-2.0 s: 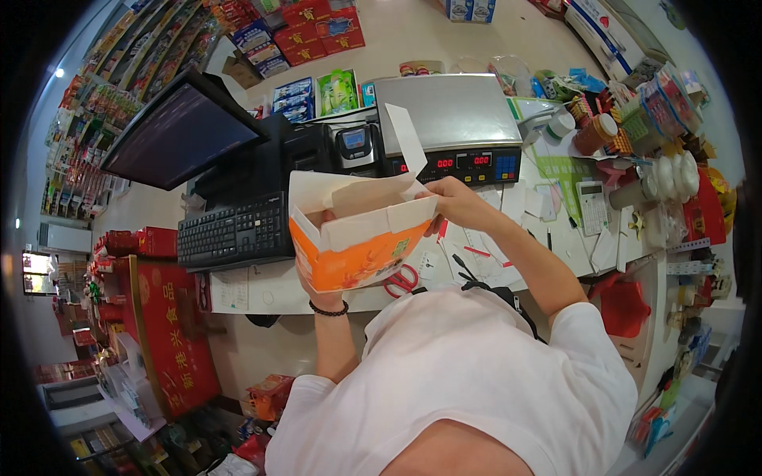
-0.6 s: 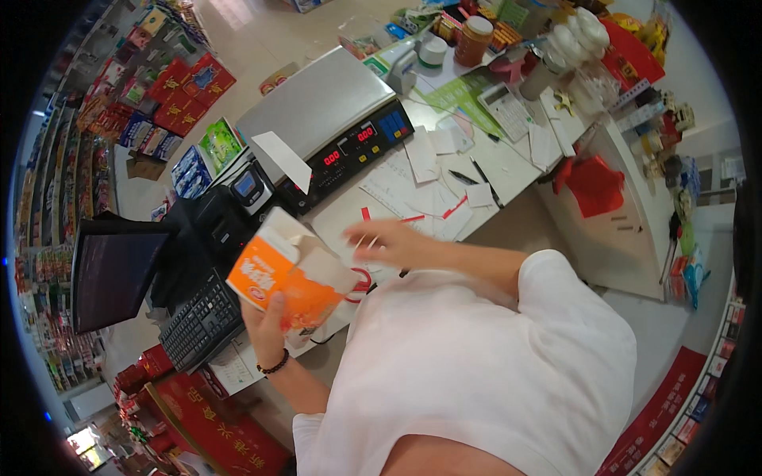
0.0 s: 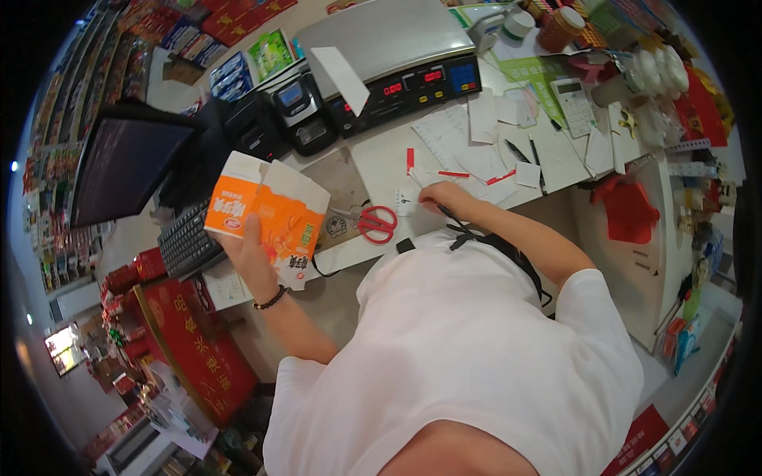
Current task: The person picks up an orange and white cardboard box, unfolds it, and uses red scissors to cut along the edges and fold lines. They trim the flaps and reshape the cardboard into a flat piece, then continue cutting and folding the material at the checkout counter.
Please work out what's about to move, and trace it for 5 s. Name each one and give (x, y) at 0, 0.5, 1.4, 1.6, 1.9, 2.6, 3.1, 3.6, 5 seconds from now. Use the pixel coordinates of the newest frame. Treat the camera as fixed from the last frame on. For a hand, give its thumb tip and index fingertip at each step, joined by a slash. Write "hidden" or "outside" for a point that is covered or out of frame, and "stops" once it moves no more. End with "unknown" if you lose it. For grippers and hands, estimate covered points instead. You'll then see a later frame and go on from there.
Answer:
orange and white cardboard box: (269, 217) (276, 263) (299, 231) (309, 234) (324, 238) (325, 246) (324, 251) (325, 250) (333, 254)
red-handled scissors: (369, 221) (352, 215) (378, 232) (378, 235) (370, 237) (376, 246) (368, 245) (371, 246) (372, 252)
left hand: (248, 218)/(225, 205) (253, 266)/(238, 250) (286, 219)/(282, 173) (303, 215)/(305, 169) (318, 214)/(323, 171) (313, 235)/(327, 177) (312, 235)/(330, 176) (313, 235)/(329, 173) (329, 241)/(344, 199)
right hand: (426, 206)/(424, 202) (374, 223)/(368, 211) (401, 240)/(389, 224) (398, 238)/(390, 226) (383, 238)/(383, 228) (390, 246)/(384, 229) (386, 242)/(382, 230) (385, 245)/(385, 232) (387, 256)/(391, 232)

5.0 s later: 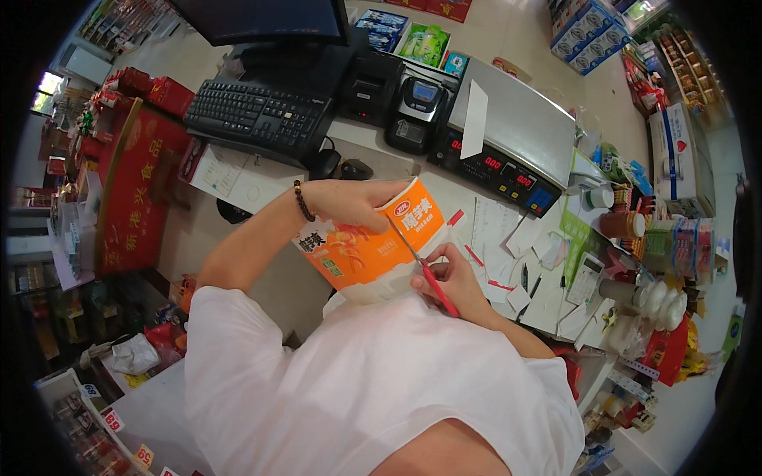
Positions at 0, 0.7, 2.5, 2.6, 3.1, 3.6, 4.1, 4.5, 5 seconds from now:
orange and white cardboard box: (374, 243) (376, 247) (360, 205) (364, 200) (412, 183) (417, 188) (418, 204) (426, 193) (383, 116)
red-handled scissors: (427, 273) (425, 273) (518, 184) (523, 184) (553, 197) (551, 195) (556, 207) (565, 189) (530, 195)
left hand: (385, 231)/(417, 211) (392, 239)/(428, 217) (167, 216)/(163, 217) (173, 210)/(169, 210) (288, 184)/(297, 151) (283, 193)/(302, 160) (319, 215)/(341, 184) (365, 181)/(370, 168) (332, 140)/(369, 144)
right hand: (412, 279)/(423, 263) (412, 277)/(418, 259) (500, 190)/(495, 171) (509, 190)/(503, 169) (548, 193)/(536, 178) (544, 213)/(533, 199) (556, 196)/(542, 184) (560, 186)/(545, 177) (526, 182)/(524, 166)

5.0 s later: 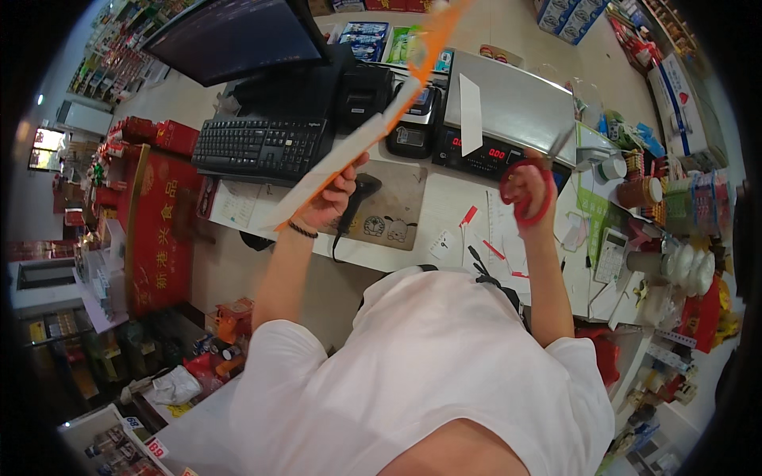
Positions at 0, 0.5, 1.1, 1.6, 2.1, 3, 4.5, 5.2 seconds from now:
orange and white cardboard box: (375, 129) (312, 134) (371, 142) (380, 169) (360, 185) (401, 223) (406, 216) (425, 260)
red-handled scissors: (536, 181) (450, 179) (470, 185) (461, 185) (431, 215) (484, 195) hidden hidden
left hand: (330, 160)/(368, 158) (312, 162)/(356, 153) (342, 177)/(349, 159) (357, 187)/(381, 175) (368, 198)/(390, 188) (355, 222)/(368, 211) (407, 239)/(416, 217) (440, 274)/(453, 233)
right hand: (529, 168)/(525, 152) (421, 192)/(419, 163) (421, 198)/(437, 162) (420, 191)/(431, 169) (389, 236)/(405, 203) (462, 203)/(479, 173) (413, 230)/(431, 232) (439, 233)/(458, 256)

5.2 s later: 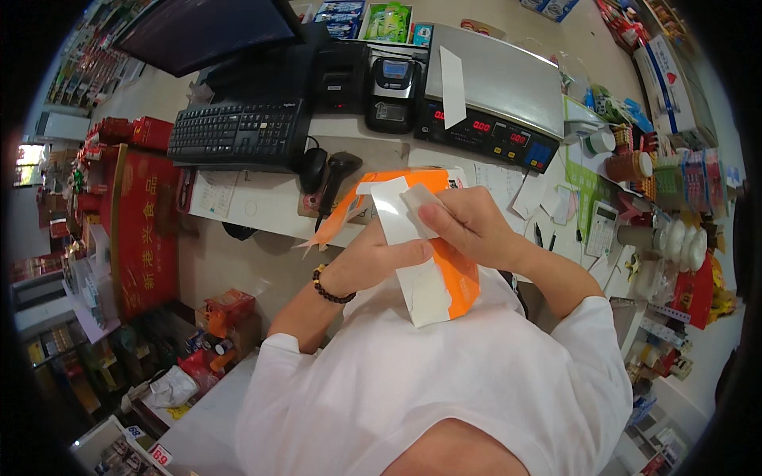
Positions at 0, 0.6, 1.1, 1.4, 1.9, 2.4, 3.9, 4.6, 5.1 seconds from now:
orange and white cardboard box: (411, 238) (423, 240) (412, 184) (412, 181) (381, 165) (394, 172) (359, 142) (363, 142) (391, 141)
left hand: (428, 252)/(439, 208) (405, 289)/(422, 220) (398, 232)/(396, 182) (398, 222)/(394, 177) (408, 230)/(412, 193) (386, 199)/(384, 162) (387, 196)/(380, 171) (396, 205)/(391, 189) (393, 206)/(398, 187)
right hand: (425, 209)/(445, 232) (527, 130)/(518, 128) (501, 181)/(507, 183) (500, 161)/(501, 152) (393, 204)/(421, 195) (436, 173)/(444, 171) (412, 229)/(426, 188) (405, 221)/(428, 192) (412, 214)/(428, 212)

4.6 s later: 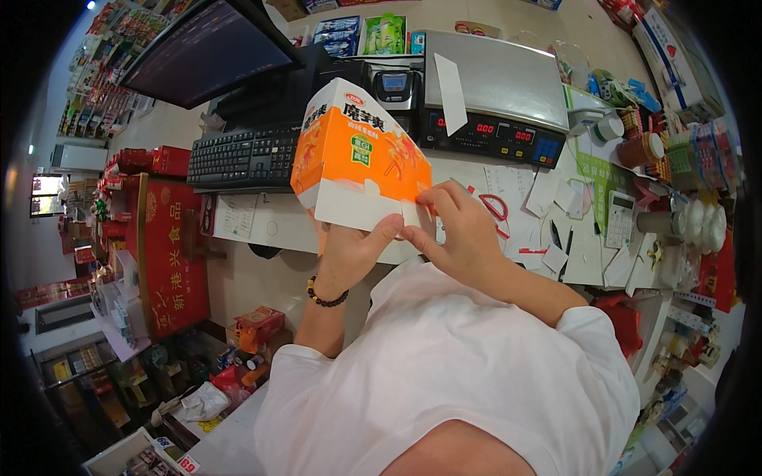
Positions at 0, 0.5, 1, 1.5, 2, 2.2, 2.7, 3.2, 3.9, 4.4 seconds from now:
orange and white cardboard box: (361, 161) (387, 157) (413, 177) (431, 221) (411, 219) (412, 199) (421, 188) (427, 221) (442, 240) (405, 178)
left hand: (398, 218)/(392, 203) (396, 219)/(399, 200) (421, 260)/(426, 254) (429, 290)/(434, 282) (400, 290)/(409, 276) (401, 269)/(407, 262) (428, 274)/(438, 265) (438, 296)/(450, 264) (437, 318)/(452, 281) (435, 277)/(442, 253)
right hand: (409, 232)/(428, 202) (415, 225)/(429, 221) (414, 243)/(443, 254) (430, 265)/(465, 275) (504, 152)/(517, 179) (523, 188)/(534, 181) (431, 261)/(445, 261) (443, 281)/(463, 281) (448, 302)/(471, 299) (442, 262)/(452, 257)

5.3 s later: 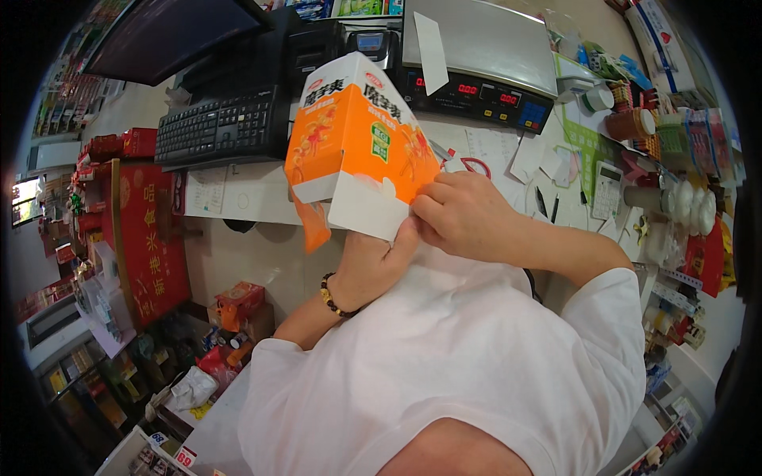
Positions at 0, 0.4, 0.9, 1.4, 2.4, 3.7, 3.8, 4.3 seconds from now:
orange and white cardboard box: (360, 145) (364, 139) (368, 142) (364, 113) (355, 120) (338, 137) (339, 135) (357, 123)
left hand: (409, 223)/(412, 213) (406, 222)/(410, 212) (406, 222)/(405, 202) (407, 189)/(411, 181) (397, 190)/(400, 174) (370, 187)/(365, 166) (373, 187)/(368, 165) (388, 185)/(392, 171)
right hand: (428, 218)/(432, 213) (426, 218)/(431, 213) (424, 220)/(432, 216) (414, 197)/(429, 191) (420, 185)/(432, 186) (507, 124)/(513, 134) (508, 131)/(513, 139) (411, 181)/(418, 167)

